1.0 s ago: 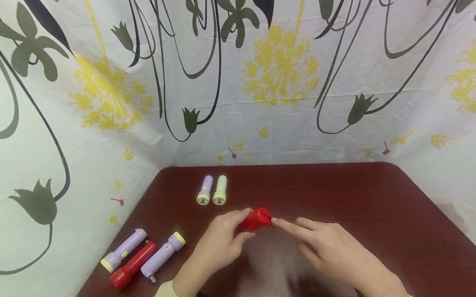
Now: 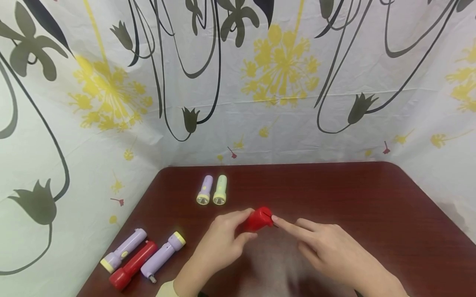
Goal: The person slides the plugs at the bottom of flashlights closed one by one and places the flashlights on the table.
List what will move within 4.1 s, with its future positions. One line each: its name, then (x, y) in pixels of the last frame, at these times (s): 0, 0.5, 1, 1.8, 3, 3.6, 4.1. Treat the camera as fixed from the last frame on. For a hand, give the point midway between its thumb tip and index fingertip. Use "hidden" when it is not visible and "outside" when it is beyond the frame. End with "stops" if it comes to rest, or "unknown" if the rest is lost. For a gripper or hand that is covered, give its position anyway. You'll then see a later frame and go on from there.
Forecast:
red flashlight: (257, 220) (258, 221) (263, 224) (260, 220) (243, 185) (239, 187) (239, 187)
left hand: (263, 225) (264, 226) (270, 229) (269, 223) (247, 195) (250, 203) (247, 204)

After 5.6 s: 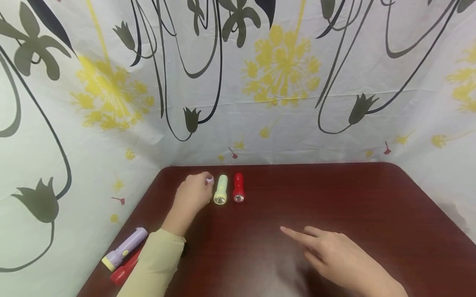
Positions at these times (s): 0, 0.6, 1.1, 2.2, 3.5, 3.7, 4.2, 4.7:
purple flashlight with yellow rim: (164, 254) (164, 254) (168, 253) (194, 217) (254, 228) (258, 225) (261, 219) (253, 206)
left hand: (216, 181) (186, 234) (186, 244) (204, 196) (259, 218) (268, 231) (273, 230) (265, 214)
right hand: (298, 239) (309, 227) (310, 228) (306, 225) (275, 237) (279, 232) (280, 226) (282, 215)

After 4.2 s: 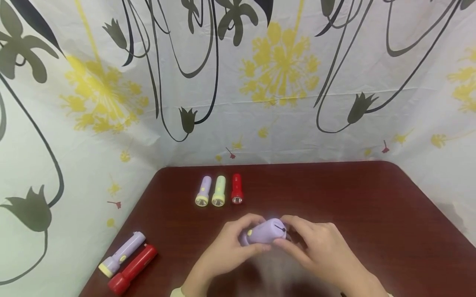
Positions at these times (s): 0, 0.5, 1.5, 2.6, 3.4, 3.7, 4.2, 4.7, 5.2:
purple flashlight with yellow rim: (262, 233) (254, 218) (252, 215) (255, 218) (259, 224) (258, 223) (260, 225) (265, 227) (258, 212)
left hand: (273, 236) (264, 220) (263, 217) (267, 220) (272, 227) (270, 227) (273, 228) (278, 230) (267, 215)
right hand: (280, 233) (282, 222) (289, 222) (290, 225) (290, 228) (291, 229) (292, 230) (298, 230) (300, 231)

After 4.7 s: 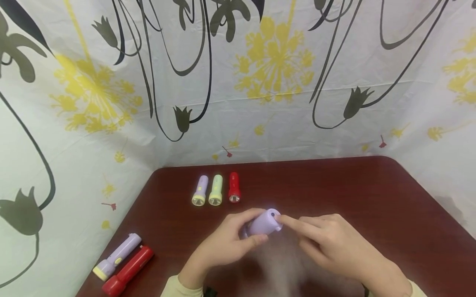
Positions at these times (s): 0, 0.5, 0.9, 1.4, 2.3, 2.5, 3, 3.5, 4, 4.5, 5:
purple flashlight with yellow rim: (261, 224) (254, 210) (248, 221) (249, 226) (247, 228) (248, 228) (251, 220) (253, 192) stops
left hand: (274, 228) (264, 212) (255, 218) (256, 223) (253, 236) (253, 237) (257, 227) (261, 204) (257, 197) (250, 194) (237, 198)
right hand: (293, 227) (296, 227) (296, 231) (295, 238) (294, 239) (296, 240) (296, 241) (300, 241) (302, 242) stops

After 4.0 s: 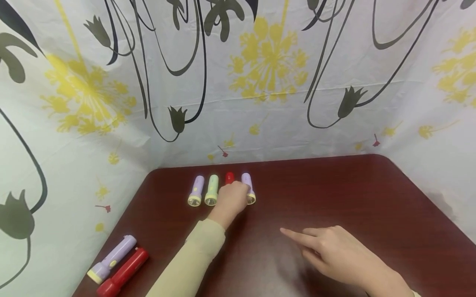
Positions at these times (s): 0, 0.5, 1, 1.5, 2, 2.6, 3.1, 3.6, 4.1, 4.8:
red flashlight: (123, 273) (123, 273) (123, 273) (123, 273) (131, 266) (138, 259) (139, 260) (138, 264) (140, 267) hidden
left hand: (253, 197) (246, 194) (233, 198) (227, 203) (174, 228) (146, 263) (142, 266) (140, 264) (143, 271) unknown
right hand: (297, 240) (298, 242) (297, 244) (296, 245) (299, 242) (316, 234) (324, 234) (327, 232) (328, 230) (331, 232)

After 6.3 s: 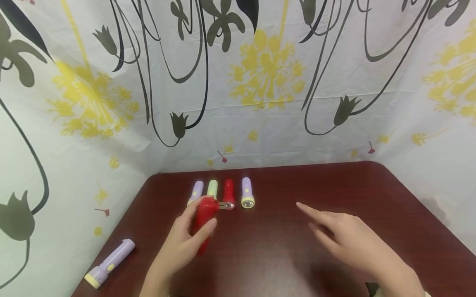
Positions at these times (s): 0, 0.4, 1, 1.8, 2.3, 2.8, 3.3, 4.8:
red flashlight: (204, 223) (224, 211) (248, 210) (247, 208) (247, 208) (248, 208) (250, 207) (255, 213)
left hand: (217, 210) (237, 202) (260, 209) (259, 208) (259, 208) (260, 208) (262, 206) (270, 207)
right hand: (310, 218) (295, 212) (280, 210) (276, 215) (277, 212) (277, 212) (277, 209) (279, 213)

